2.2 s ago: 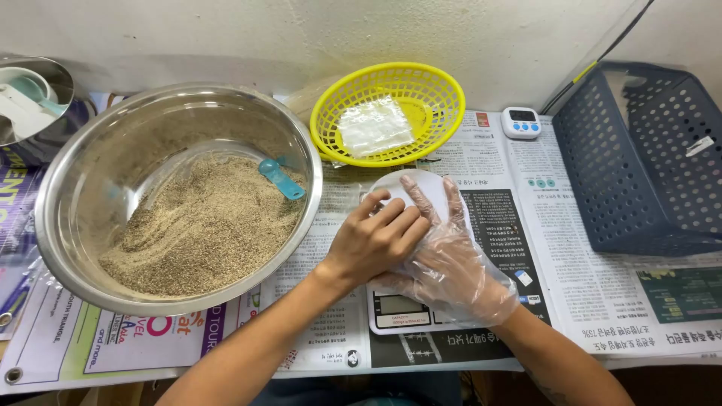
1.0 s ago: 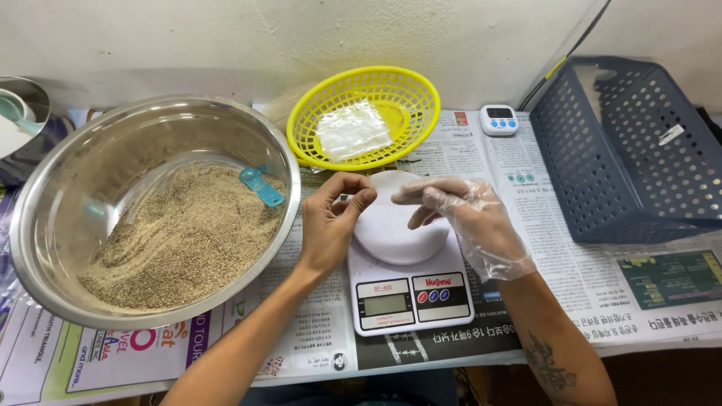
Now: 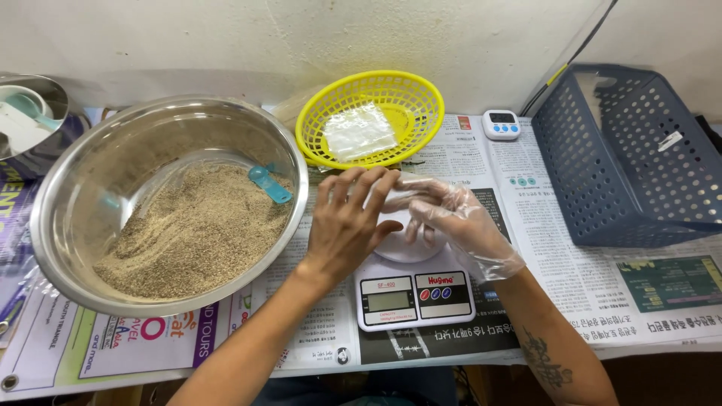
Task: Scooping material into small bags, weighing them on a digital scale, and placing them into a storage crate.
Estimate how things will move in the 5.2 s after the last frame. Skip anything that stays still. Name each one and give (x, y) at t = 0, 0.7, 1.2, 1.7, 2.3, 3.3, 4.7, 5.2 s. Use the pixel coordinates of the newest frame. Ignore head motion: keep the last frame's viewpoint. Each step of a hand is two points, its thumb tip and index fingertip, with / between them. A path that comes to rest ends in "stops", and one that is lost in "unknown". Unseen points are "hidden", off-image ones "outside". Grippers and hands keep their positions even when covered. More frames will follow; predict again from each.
blue plastic measuring spoon: (269, 185) (269, 185) (268, 185) (269, 167) (263, 165) (224, 152) (141, 222) (187, 211)
small clear plastic bag: (403, 194) (248, 194) (61, 138) (131, 154) (125, 158) (128, 156) (97, 147) (100, 150)
left hand: (400, 223)/(397, 170) (236, 200)/(222, 198) (86, 144)/(61, 145) (128, 166)/(116, 160) (142, 173)/(126, 169) (147, 176)/(131, 170) (104, 161)/(92, 159) (113, 160)/(95, 161)
right hand: (412, 208)/(395, 184) (324, 186)/(301, 172) (258, 210)/(253, 191) (268, 175)/(289, 170) (241, 151)/(264, 153) (235, 158)/(231, 141) (123, 186)/(106, 202) (246, 218)/(170, 221)

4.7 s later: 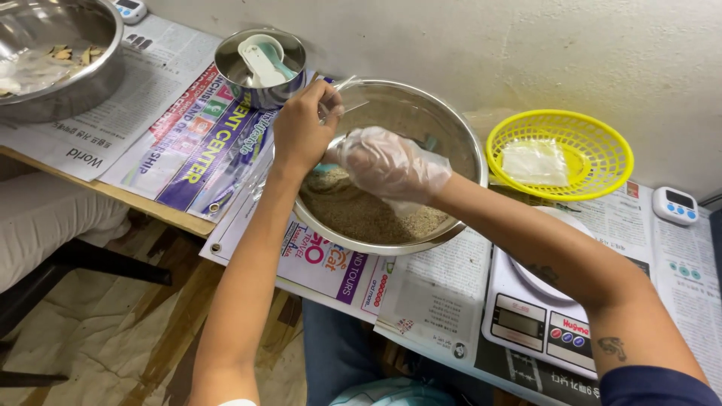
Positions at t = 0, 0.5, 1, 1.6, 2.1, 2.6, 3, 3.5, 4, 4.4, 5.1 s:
blue plastic measuring spoon: (329, 166) (371, 170) (333, 150) (373, 155) (353, 140) (339, 169) (388, 127) (408, 84) (413, 79) (385, 79) (425, 93)
small clear plastic bag: (343, 98) (349, 102) (346, 99) (353, 101) (345, 103) (347, 102) (350, 103) (352, 106) (354, 107) (338, 110) (320, 96)
left hand: (340, 111)/(336, 106) (350, 112)/(344, 108) (347, 112)/(341, 107) (357, 118)/(351, 113) (351, 121)/(344, 114) (348, 116)/(343, 112) (349, 124)/(345, 113) (372, 137)/(352, 125) (371, 132)/(354, 129) (318, 84)/(363, 121) (283, 67)/(340, 96)
right hand: (347, 134)/(345, 141) (438, 193)/(387, 173) (348, 135)/(370, 157) (436, 183)/(384, 148) (378, 125)/(371, 120) (363, 159)/(335, 157) (423, 118)/(399, 114) (442, 80)/(421, 70) (456, 74)/(435, 64) (426, 68)/(404, 60) (461, 94)/(451, 88)

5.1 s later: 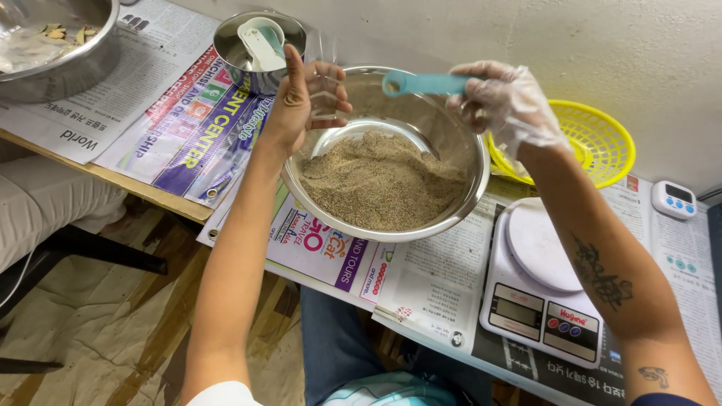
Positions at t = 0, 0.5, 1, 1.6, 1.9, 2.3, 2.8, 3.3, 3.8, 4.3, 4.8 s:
blue plastic measuring spoon: (429, 85) (425, 159) (434, 165) (444, 172) (430, 165) (436, 144) (450, 149) (469, 70) (452, 56) (449, 149) (466, 73)
small clear plastic bag: (323, 85) (361, 104) (483, 149) (418, 92) (358, 93) (367, 95) (376, 102) (374, 104) stops
left hand: (285, 53)/(343, 85) (325, 93)/(384, 96) (500, 119)/(528, 153) (406, 50)/(440, 106) (342, 56)/(372, 93) (359, 65)/(373, 105) (364, 69)/(381, 112) (361, 77)/(381, 118) (352, 69)/(384, 116) (360, 67)/(382, 118) (360, 74)/(382, 120)
right hand: (465, 86)/(455, 80) (442, 176)/(444, 177) (464, 193)/(463, 181) (468, 136)/(462, 142) (429, 180)/(424, 159) (445, 157)/(438, 145) (471, 132)/(461, 132) (514, 59)/(504, 59) (488, 52)/(477, 46) (464, 124)/(463, 133) (507, 69)/(497, 70)

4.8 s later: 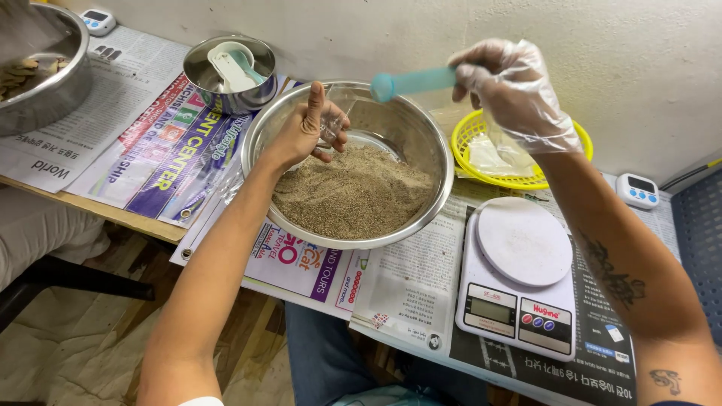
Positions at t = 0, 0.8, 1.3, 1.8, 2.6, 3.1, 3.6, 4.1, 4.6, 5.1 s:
blue plastic measuring spoon: (417, 81) (418, 147) (424, 129) (409, 60) (379, 80) (375, 82) (376, 81) (372, 86) (393, 72) (422, 180)
left hand: (317, 88)/(347, 131) (314, 79)/(346, 129) (318, 85)/(346, 132) (319, 90)/(345, 131) (312, 86)/(345, 130) (311, 87)/(345, 131) (310, 87)/(344, 132) (311, 88)/(344, 131) (304, 86)/(342, 131) (343, 82)/(374, 109)
right hand: (456, 75)/(447, 77) (433, 126)/(433, 136) (450, 115)/(442, 115) (450, 46)/(442, 42) (417, 70)/(402, 68) (412, 73)/(399, 70) (410, 71)/(400, 68) (408, 74)/(395, 72) (432, 62)/(424, 59) (442, 196)/(447, 193)

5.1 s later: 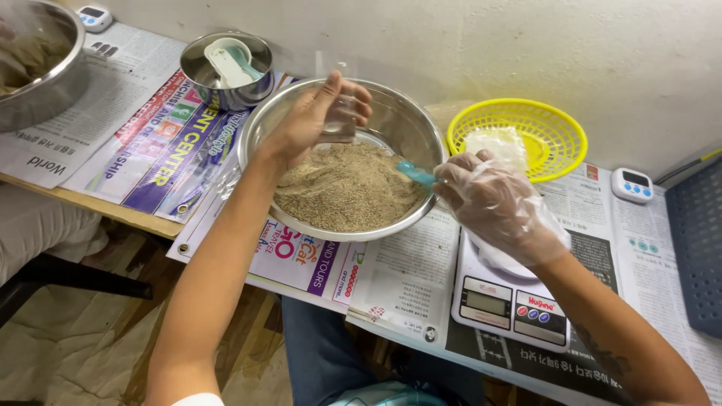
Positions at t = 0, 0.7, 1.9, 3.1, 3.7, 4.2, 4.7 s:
small clear plastic bag: (336, 104) (526, 210) (532, 218) (525, 223) (529, 227) (523, 225) (523, 225)
left hand: (337, 73)/(369, 102) (543, 234)/(542, 204) (523, 223)/(522, 221) (512, 230)/(513, 227) (521, 235)/(509, 232) (515, 213)/(502, 202) (510, 206)/(503, 207)
right hand: (437, 188)/(442, 185) (546, 210)/(548, 209) (541, 222)/(549, 207) (544, 217)/(531, 231) (536, 323)/(526, 306) (520, 326)/(521, 304) (536, 313)/(528, 297)

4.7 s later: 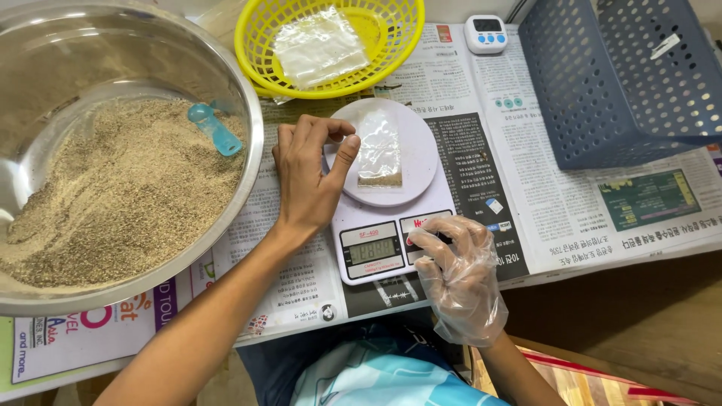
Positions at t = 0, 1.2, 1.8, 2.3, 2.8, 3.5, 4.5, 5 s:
small clear plastic bag: (379, 151) (379, 151) (380, 152) (367, 157) (368, 148) (355, 148) (376, 144) (488, 133)
left hand: (353, 138)/(352, 135) (354, 141)/(344, 135) (371, 154)/(345, 129) (368, 149)/(360, 149) (363, 139)/(361, 137) (374, 154)/(365, 146) (361, 143)/(372, 145) (476, 138)/(462, 117)
right hand: (420, 255)/(411, 235) (411, 140)/(408, 124) (363, 159)/(379, 99) (375, 124)/(392, 88) (372, 149)/(380, 136) (368, 146)/(378, 140) (376, 144)/(378, 142) (473, 143)/(483, 135)

